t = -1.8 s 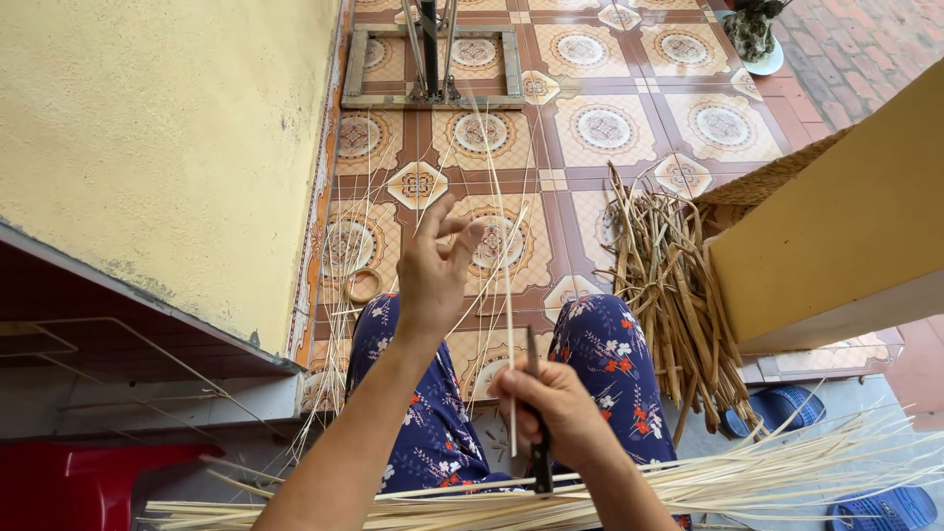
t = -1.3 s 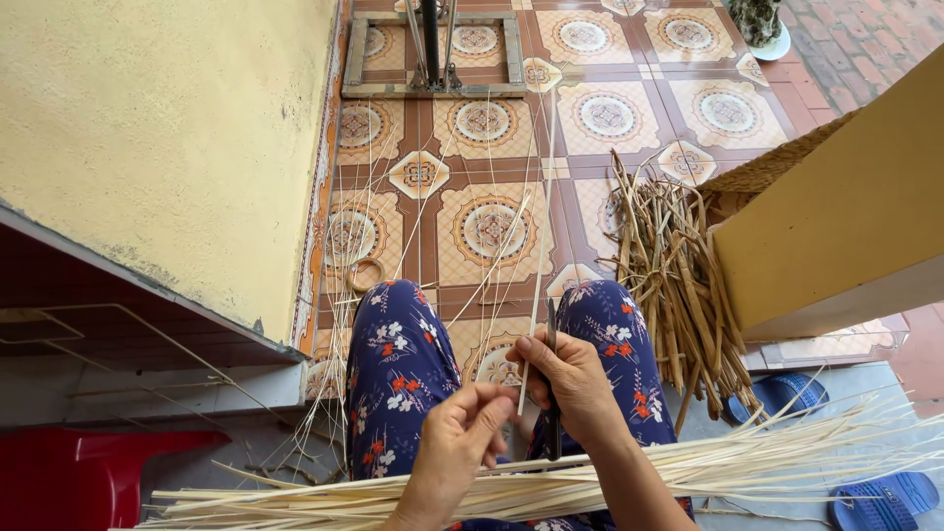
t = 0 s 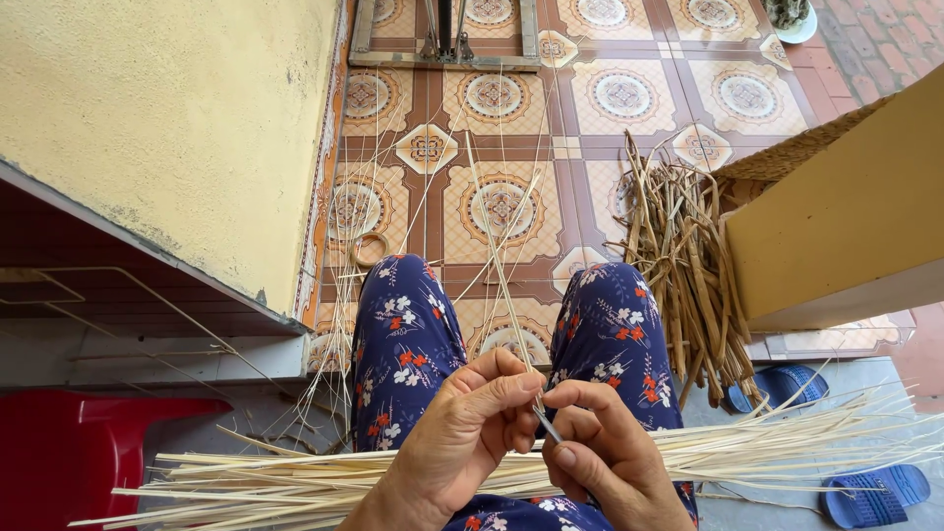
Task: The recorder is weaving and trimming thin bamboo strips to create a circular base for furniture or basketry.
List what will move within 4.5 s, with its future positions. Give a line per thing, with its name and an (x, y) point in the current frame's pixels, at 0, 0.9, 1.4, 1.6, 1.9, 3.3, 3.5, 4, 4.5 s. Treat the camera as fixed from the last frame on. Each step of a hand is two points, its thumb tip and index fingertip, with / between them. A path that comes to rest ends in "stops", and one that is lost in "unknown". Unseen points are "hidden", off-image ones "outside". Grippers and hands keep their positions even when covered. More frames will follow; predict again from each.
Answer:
black-handled knife: (553, 432) (550, 430) (550, 426) (550, 425) (541, 441) (542, 434) (543, 432) (572, 440) (577, 454)
thin pale bamboo strip: (499, 268) (490, 268) (491, 269) (493, 269) (494, 268) (605, 275) (617, 279) (648, 314) (684, 331)
left hand: (523, 376)/(524, 380) (524, 378)/(525, 381) (527, 383)/(526, 386) (529, 380)/(532, 385) (516, 348)/(524, 358) (525, 442)/(514, 446) (513, 431)/(517, 432) (565, 367)/(585, 349) (551, 391)/(552, 377)
right hand: (560, 445)/(551, 396) (557, 442)/(556, 401) (558, 440)/(558, 408) (560, 439)/(560, 409) (548, 455)/(550, 416) (537, 451)/(539, 395) (542, 449)/(540, 401) (560, 411)/(552, 377) (571, 430)/(548, 368)

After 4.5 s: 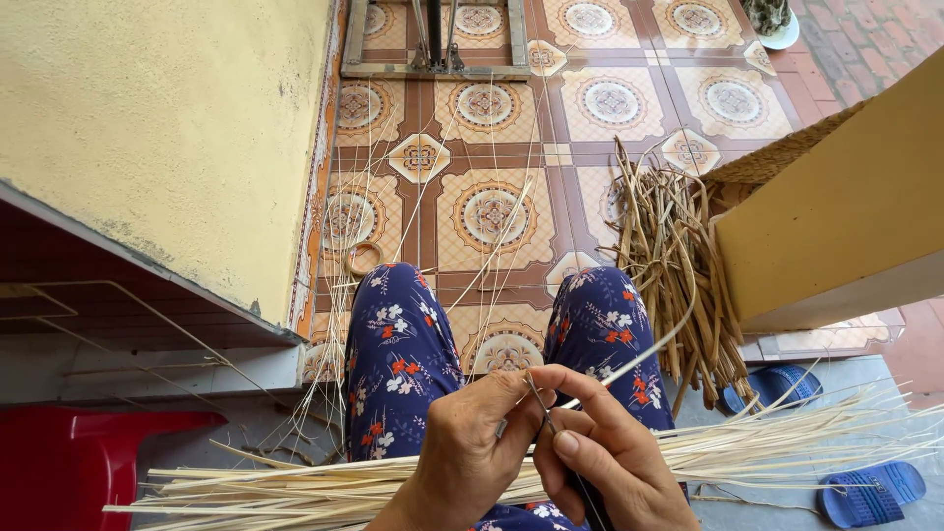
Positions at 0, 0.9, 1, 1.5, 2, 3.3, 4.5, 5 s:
black-handled knife: (569, 457) (575, 456) (582, 449) (566, 453) (557, 456) (561, 455) (573, 452) (588, 452)
thin pale bamboo strip: (671, 333) (668, 374) (660, 383) (670, 366) (674, 359) (681, 356) (683, 345) (676, 354)
left hand: (543, 395)/(543, 381) (535, 396)/(534, 369) (516, 384)/(520, 360) (527, 395)/(521, 361) (527, 400)/(531, 363) (529, 398)/(534, 361) (526, 395)/(534, 360) (542, 406)/(553, 389)
right hand: (564, 434)/(540, 372) (575, 436)/(547, 379) (582, 435)/(551, 389) (573, 434)/(541, 372) (547, 420)/(518, 374) (545, 414)/(520, 374) (547, 404)/(523, 377) (558, 407)/(532, 379)

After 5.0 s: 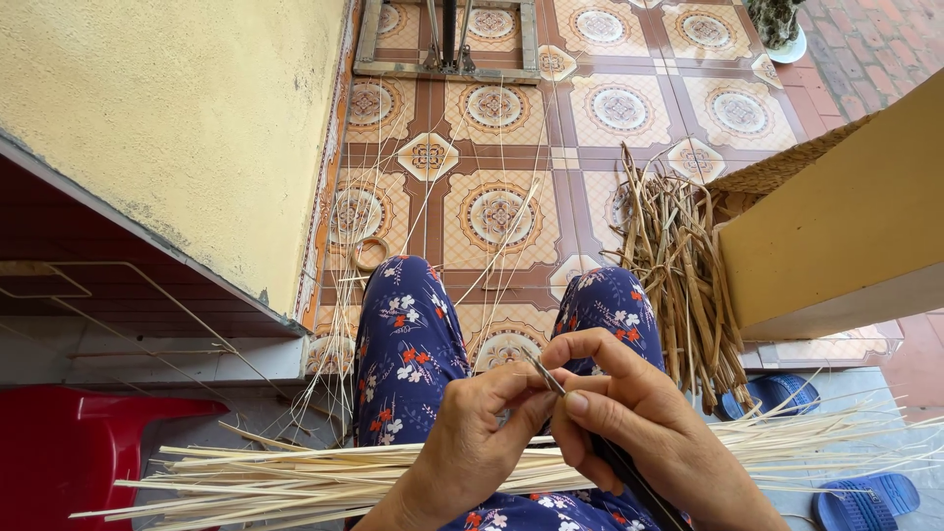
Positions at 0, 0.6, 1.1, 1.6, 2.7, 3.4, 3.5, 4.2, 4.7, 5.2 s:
black-handled knife: (599, 440) (615, 438) (623, 437) (541, 405) (527, 435) (539, 430) (527, 423) (526, 441) (558, 413) (554, 425)
thin pale bamboo strip: (687, 347) (606, 383) (602, 381) (651, 402) (586, 288) (605, 306) (598, 299) (585, 298) (609, 302) (596, 306)
left hand: (554, 394)/(565, 379) (565, 394)/(570, 378) (565, 379)/(560, 350) (513, 375)/(507, 359) (505, 481)/(500, 470) (444, 455)/(460, 400) (466, 434)/(485, 427) (512, 464)/(509, 493) (509, 489)/(514, 504) (525, 481)/(519, 491)
right hand: (570, 395)/(545, 368) (586, 381)/(559, 358) (591, 380)/(560, 356) (542, 417)/(550, 389) (532, 447)/(518, 408) (546, 429)/(539, 401) (536, 436)/(529, 407) (535, 456)/(527, 423) (562, 431)/(552, 404) (560, 441)/(551, 407)

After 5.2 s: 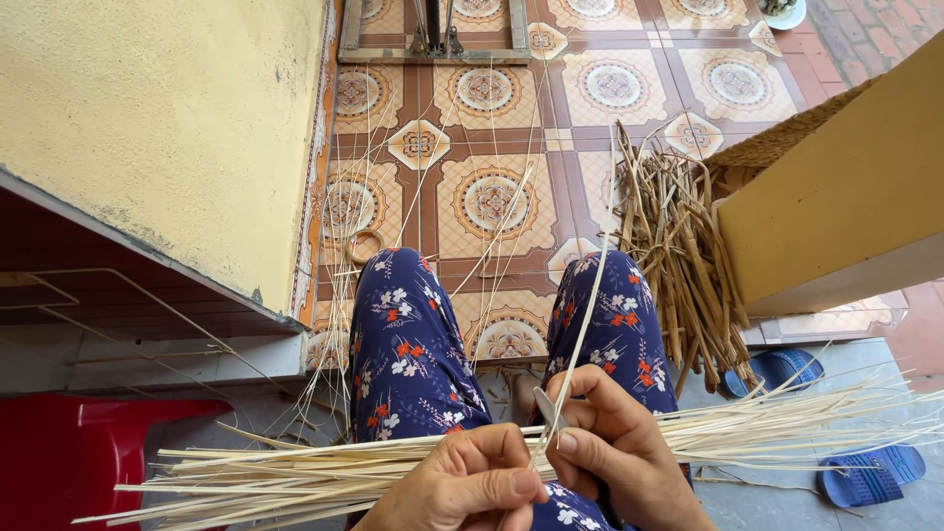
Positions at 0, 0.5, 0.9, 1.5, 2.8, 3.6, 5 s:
black-handled knife: (555, 417) (560, 416) (536, 414) (559, 405) (553, 400) (548, 417) (540, 423)
thin pale bamboo strip: (593, 295) (604, 295) (587, 291) (597, 293) (602, 298) (604, 303) (609, 310)
left hand: (527, 477)/(521, 486) (495, 507)/(486, 512) (519, 441)/(523, 453) (503, 462)/(505, 480) (531, 402)/(538, 430) (523, 432)/(532, 464) (517, 438)/(524, 472)
right hand: (561, 434)/(551, 399) (564, 418)/(553, 391) (542, 429)/(536, 399) (557, 404)/(548, 380) (561, 413)/(551, 376) (556, 429)/(551, 403) (551, 434)/(546, 416)

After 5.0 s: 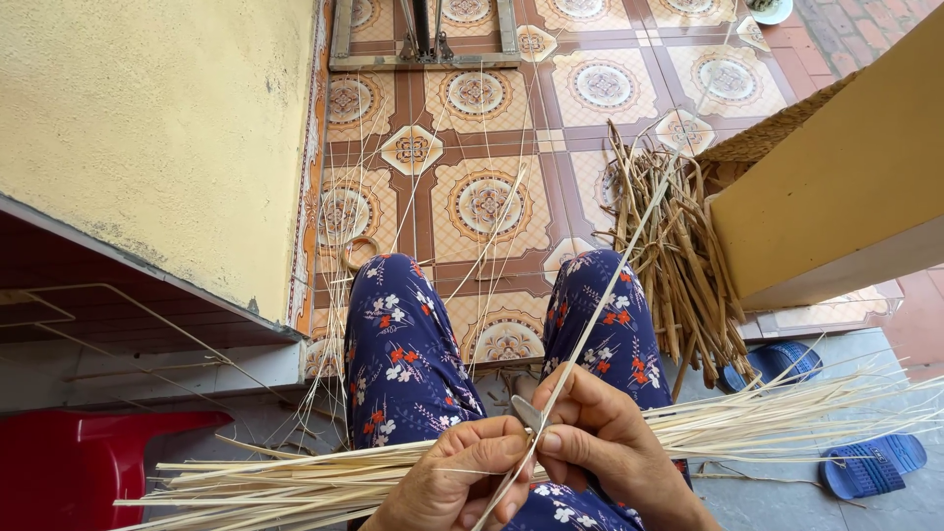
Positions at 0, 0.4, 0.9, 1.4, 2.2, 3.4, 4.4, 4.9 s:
black-handled knife: (535, 422) (543, 408) (524, 403) (542, 408) (550, 407) (549, 406) (541, 411) (568, 396)
thin pale bamboo strip: (600, 307) (601, 304) (594, 305) (585, 309) (584, 315) (578, 318) (568, 323) (563, 349)
left hand: (512, 437)/(520, 471) (499, 461)/(501, 486) (514, 435)/(516, 445) (507, 451)/(497, 474) (462, 497)/(457, 512) (480, 463)/(481, 481) (492, 436)/(505, 452) (452, 481)/(462, 496)
right hand: (545, 432)/(541, 414) (551, 417)/(544, 407) (533, 412)/(530, 399) (538, 409)/(535, 397) (546, 393)/(541, 384) (540, 391)/(535, 384) (527, 395)/(522, 387) (549, 374)/(544, 370)

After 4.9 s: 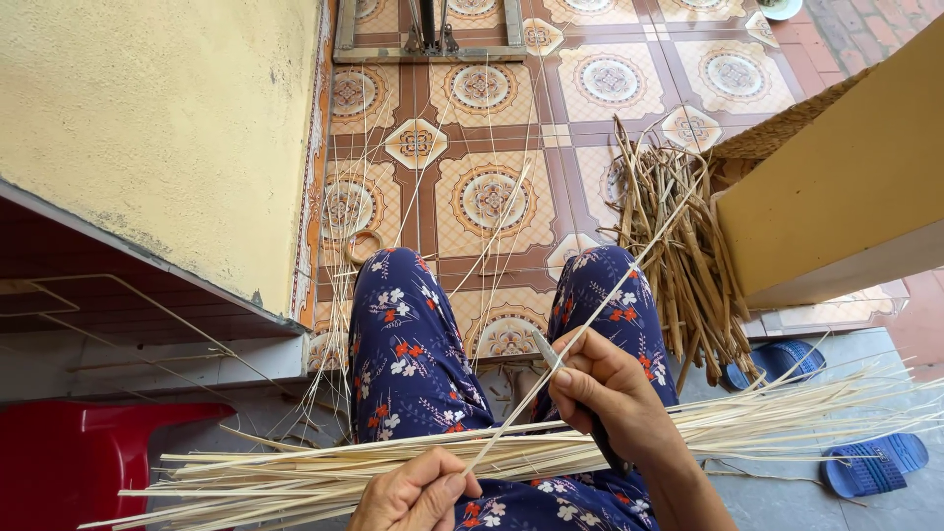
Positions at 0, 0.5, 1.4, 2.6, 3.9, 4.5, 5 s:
black-handled knife: (575, 391) (537, 407) (578, 386) (612, 367) (529, 434) (542, 410) (620, 355)
thin pale bamboo strip: (571, 344) (550, 345) (538, 374) (410, 332) (477, 217) hidden hidden
left hand: (458, 475)/(468, 490) (479, 452)/(494, 453) (441, 475)/(449, 490) (401, 350)/(421, 363) (481, 223)/(492, 223) (493, 288)/(499, 287) (434, 368)/(442, 368)
right hand: (556, 369)/(551, 365) (528, 390)/(522, 382) (563, 355)/(558, 350) (609, 311)/(596, 290) (521, 450)/(525, 436) (533, 428)/(538, 415) (562, 345)/(566, 338)

